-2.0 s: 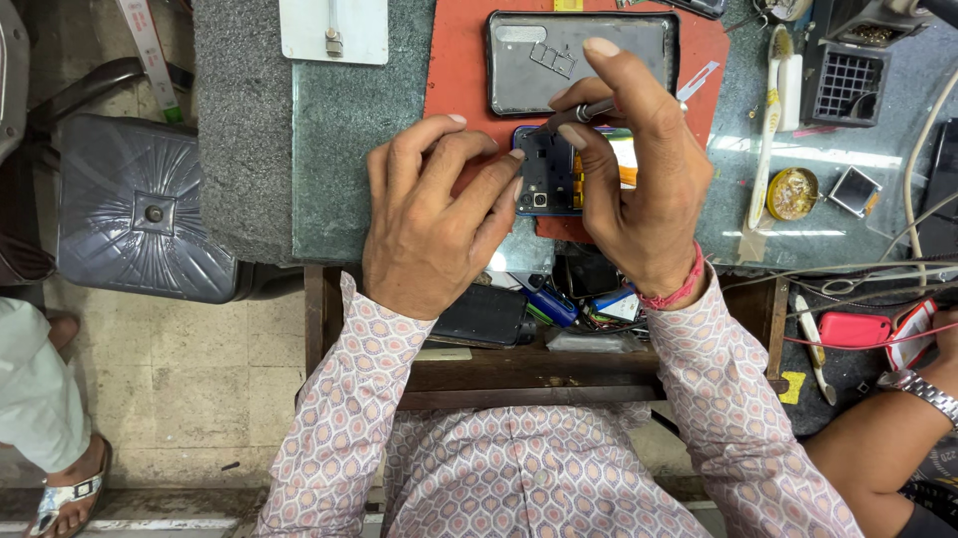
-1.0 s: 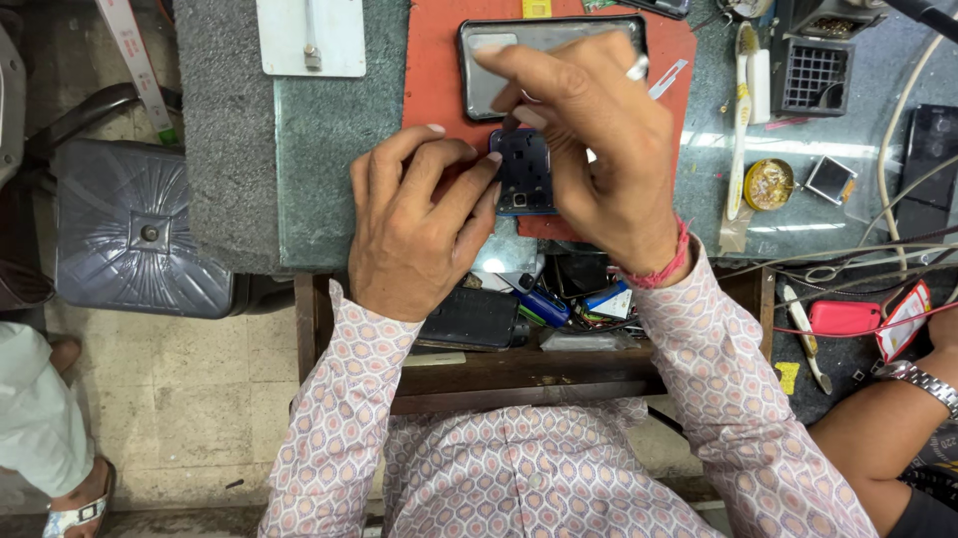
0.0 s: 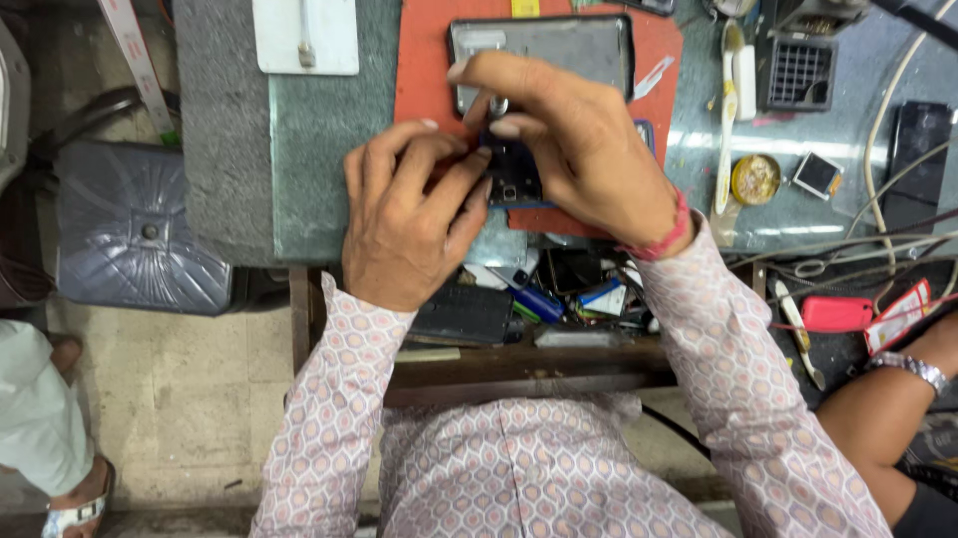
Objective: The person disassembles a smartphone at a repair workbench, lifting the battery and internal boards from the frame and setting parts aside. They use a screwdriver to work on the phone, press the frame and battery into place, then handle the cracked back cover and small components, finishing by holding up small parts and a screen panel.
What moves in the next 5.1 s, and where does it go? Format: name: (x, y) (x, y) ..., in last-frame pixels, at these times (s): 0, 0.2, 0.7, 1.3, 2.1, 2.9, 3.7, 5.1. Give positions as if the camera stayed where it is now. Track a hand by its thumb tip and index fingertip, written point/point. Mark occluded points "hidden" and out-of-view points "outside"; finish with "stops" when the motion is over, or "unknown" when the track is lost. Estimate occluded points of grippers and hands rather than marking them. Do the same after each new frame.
opened blue smartphone with cracked screen: (563, 163) (563, 165) (572, 167) (557, 169) (557, 153) (545, 157) (543, 159) (533, 161)
precision screwdriver with red cap: (498, 109) (499, 104) (657, 14) (606, 17) (751, 178) (721, 181) (727, 185) (664, 164)
left hand: (482, 192)/(481, 156) (484, 190)/(479, 158) (509, 210)/(485, 158) (505, 228)/(472, 132) (552, 220)/(562, 177) (601, 239)/(618, 186) (598, 236)/(619, 178) (595, 244)/(607, 190)
right hand: (505, 126)/(479, 82) (495, 123)/(478, 61) (607, 33)/outside (580, 23)/outside (712, 168)/(815, 149) (680, 176)/(764, 162) (689, 180)/(775, 169) (659, 161)/(681, 135)

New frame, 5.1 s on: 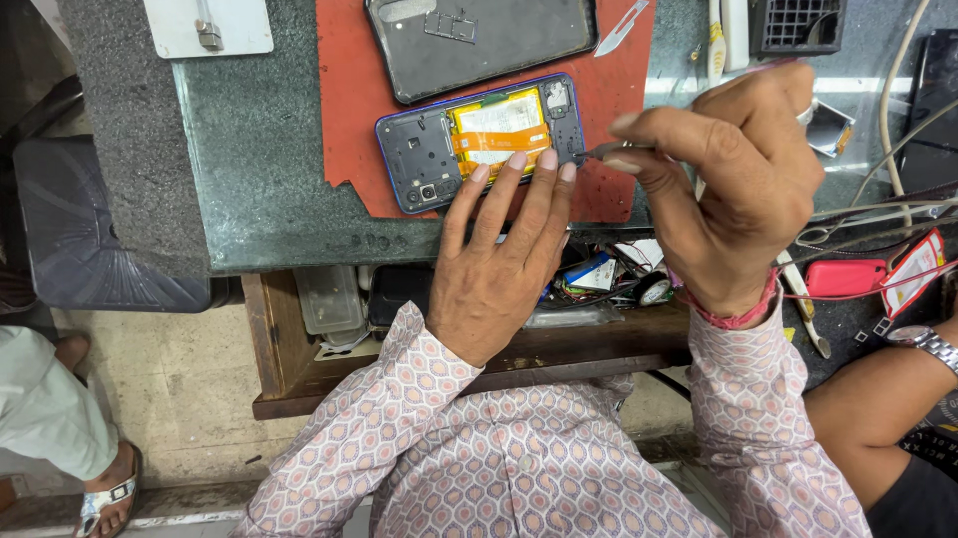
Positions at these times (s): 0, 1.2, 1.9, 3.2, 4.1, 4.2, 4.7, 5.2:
precision screwdriver with red cap: (614, 149) outside (707, 52) (686, 109) (685, 110) (683, 108) (683, 111) (630, 131)
left hand: (558, 233)/(565, 173) (543, 233)/(558, 169) (539, 230)/(559, 170) (558, 227)/(568, 167) stops
right hand: (610, 144)/(630, 114) outside (651, 63)/outside (644, 108)/(750, 71) (644, 109)/(745, 72) (644, 109)/(746, 72) (642, 110)/(741, 74) (605, 124)/(655, 75)

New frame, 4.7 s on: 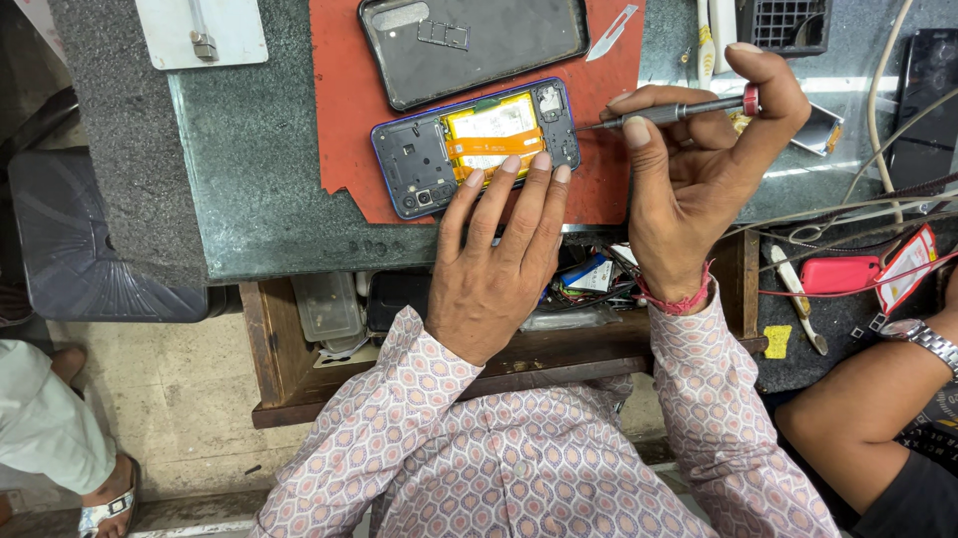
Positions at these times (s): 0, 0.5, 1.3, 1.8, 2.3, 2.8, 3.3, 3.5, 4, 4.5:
precision screwdriver with red cap: (674, 114) (621, 134) (605, 118) (611, 111) (637, 18) (514, 7) (660, 87) (658, 89) (648, 87) (650, 91)
left hand: (550, 228)/(560, 171) (547, 230)/(556, 173) (544, 230)/(555, 174) (544, 229)/(554, 174) (538, 236)/(551, 177) (533, 238)/(545, 178) (539, 233)/(553, 175) (545, 229)/(556, 172) (544, 228)/(556, 172) (560, 236)/(563, 165)
right hand: (633, 113)/(728, 77) (597, 128)/(644, 79) (614, 113)/(626, 65) (600, 112)/(610, 72) (592, 44)/outside (518, 8)/outside (635, 85)/(719, 55) (631, 91)/(706, 63) (625, 91)/(694, 63) (626, 93)/(691, 67)

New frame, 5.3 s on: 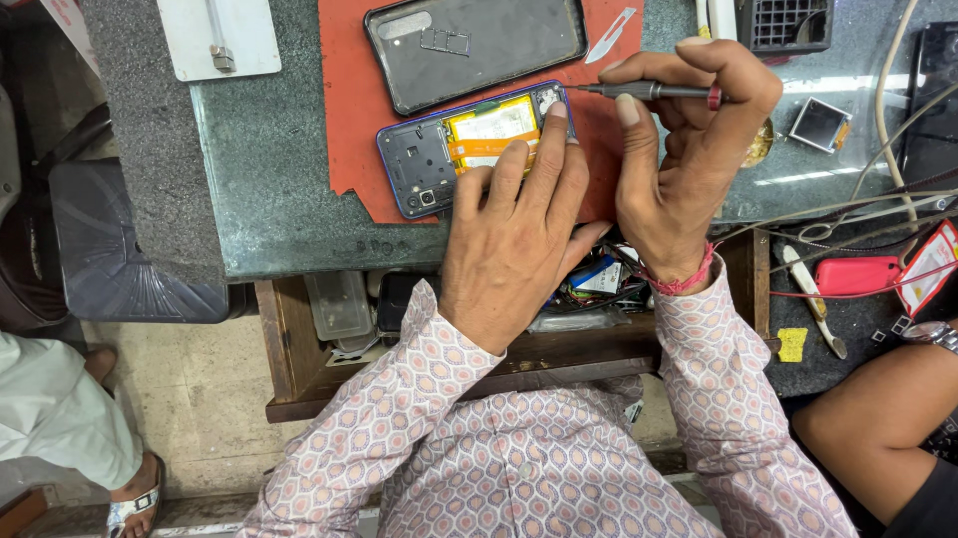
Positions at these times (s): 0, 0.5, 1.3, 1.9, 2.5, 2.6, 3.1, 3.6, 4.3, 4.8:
precision screwdriver with red cap: (650, 91) (618, 91) (571, 59) (596, 34) (606, 28) (632, 31) (650, 37) (702, 72) stops
small black SIM tray: (445, 42) (445, 42) (445, 42) (445, 42) (445, 42) (445, 42) hidden hidden (587, 133) (607, 130)
left hand: (603, 228)/(568, 142) (599, 225)/(562, 148) (593, 224)/(556, 154) (593, 224)/(557, 153) (594, 229)/(558, 154) (595, 229)/(560, 155) (456, 71)/(451, 49) (462, 55)/(458, 46) (516, 214)/(507, 123) (507, 218)/(497, 120)
right hand: (628, 97)/(691, 65) (601, 89)/(634, 51) (574, 53)/(570, 12) (585, 37)/(586, 5) (568, 52)/outside (589, 48)/outside (658, 97)/(652, 77) (652, 126)/(662, 95) (634, 154)/(637, 122) (667, 144)/(659, 152)

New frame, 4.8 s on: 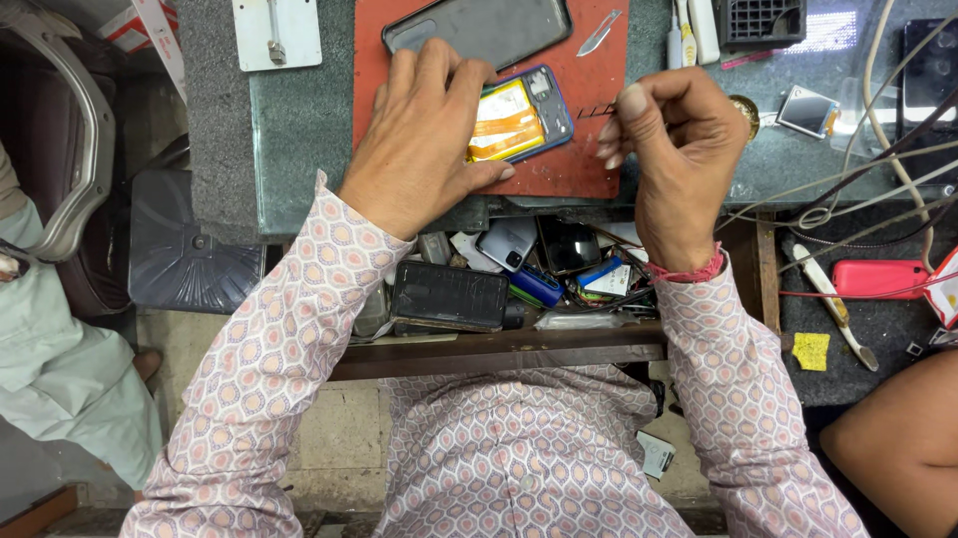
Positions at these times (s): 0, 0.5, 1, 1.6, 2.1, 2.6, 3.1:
opened blue smartphone with cracked screen: (491, 126) (483, 76) (477, 46) (486, 63) (490, 66) (492, 68) (504, 79)
small black SIM tray: (597, 111) (596, 87) (570, 112) (554, 124) (553, 127) (553, 129) hidden
left hand: (500, 174)/(486, 77) (488, 100)/(466, 82) (475, 41)/(493, 18) (509, 76)/(487, 23) (516, 88)/(480, 15) (515, 86)/(476, 7) (518, 100)/(485, 10)
right hand: (632, 92)/(630, 105) (629, 94)/(623, 93) (600, 115)/(609, 98) (582, 122)/(591, 114) (571, 128)/(581, 121) (571, 127)/(580, 128) (550, 144)/(559, 132)

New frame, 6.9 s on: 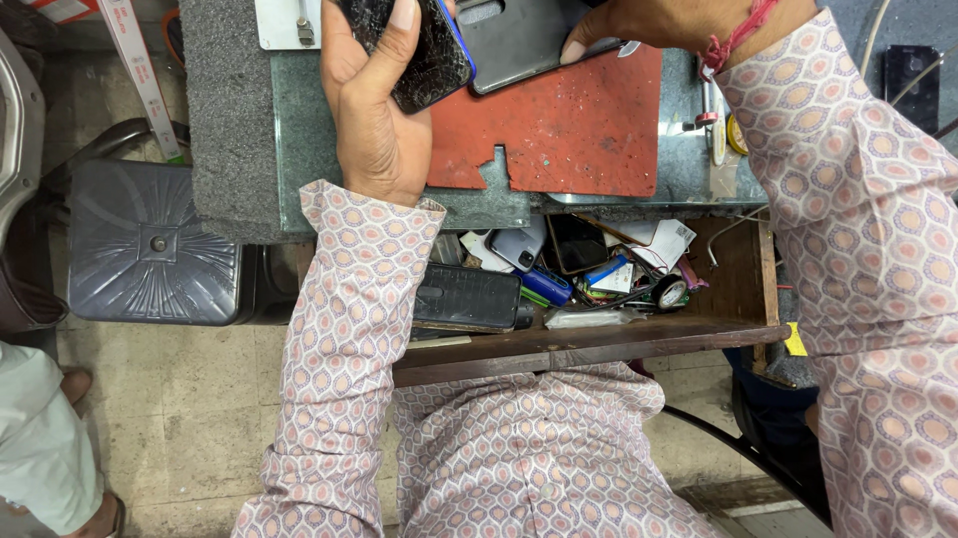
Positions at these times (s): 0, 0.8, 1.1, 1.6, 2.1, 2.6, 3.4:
opened blue smartphone with cracked screen: (400, 30) (411, 33) (416, 35) (385, 43) (485, 77) (518, 102) (607, 193)
cracked blue back cover with grey inner side: hidden hidden hidden (619, 22) (631, 72) (595, 72) (629, 183)
left hand: (409, 1)/outside (416, 21)/outside (416, 17)/outside (313, 6)/(425, 9) (437, 8)/(537, 3) (492, 31)/(607, 107) (599, 128)/(639, 217)

